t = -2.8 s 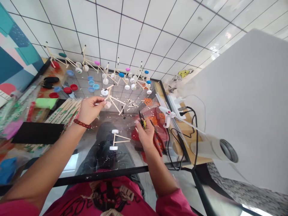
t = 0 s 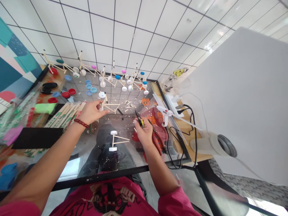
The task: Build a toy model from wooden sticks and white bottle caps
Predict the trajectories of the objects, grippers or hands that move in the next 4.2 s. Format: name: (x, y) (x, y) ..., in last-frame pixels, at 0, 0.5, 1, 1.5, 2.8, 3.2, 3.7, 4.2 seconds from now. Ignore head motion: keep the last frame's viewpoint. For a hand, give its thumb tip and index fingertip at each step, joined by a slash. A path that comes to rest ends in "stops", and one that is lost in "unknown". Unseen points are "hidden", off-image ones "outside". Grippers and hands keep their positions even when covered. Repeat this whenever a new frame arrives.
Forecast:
yellow and black cutters: (140, 120) (140, 120) (122, 130) (121, 134) (139, 132) (139, 132) hidden hidden
left hand: (109, 112)/(104, 106) (109, 113)/(104, 97) (116, 128)/(115, 126) (112, 128)/(111, 130) (105, 123)/(103, 124) (101, 121)/(100, 122) (91, 115)/(89, 116) (89, 114)/(86, 116)
right hand: (135, 120)/(135, 121) (135, 120)/(135, 121) (123, 133)/(120, 133) (121, 136)/(117, 134) (141, 124)/(140, 123) (139, 118)/(139, 118) (124, 119)/(124, 120) (119, 117)/(120, 119)

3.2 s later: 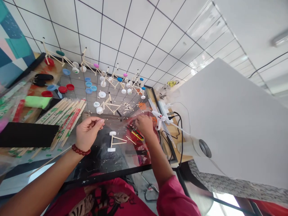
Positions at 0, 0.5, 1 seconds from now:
left hand: (104, 121)/(102, 121) (94, 114)/(91, 115) (92, 112)/(88, 114)
right hand: (137, 120)/(135, 121) (122, 120)/(122, 122) (118, 118)/(118, 120)

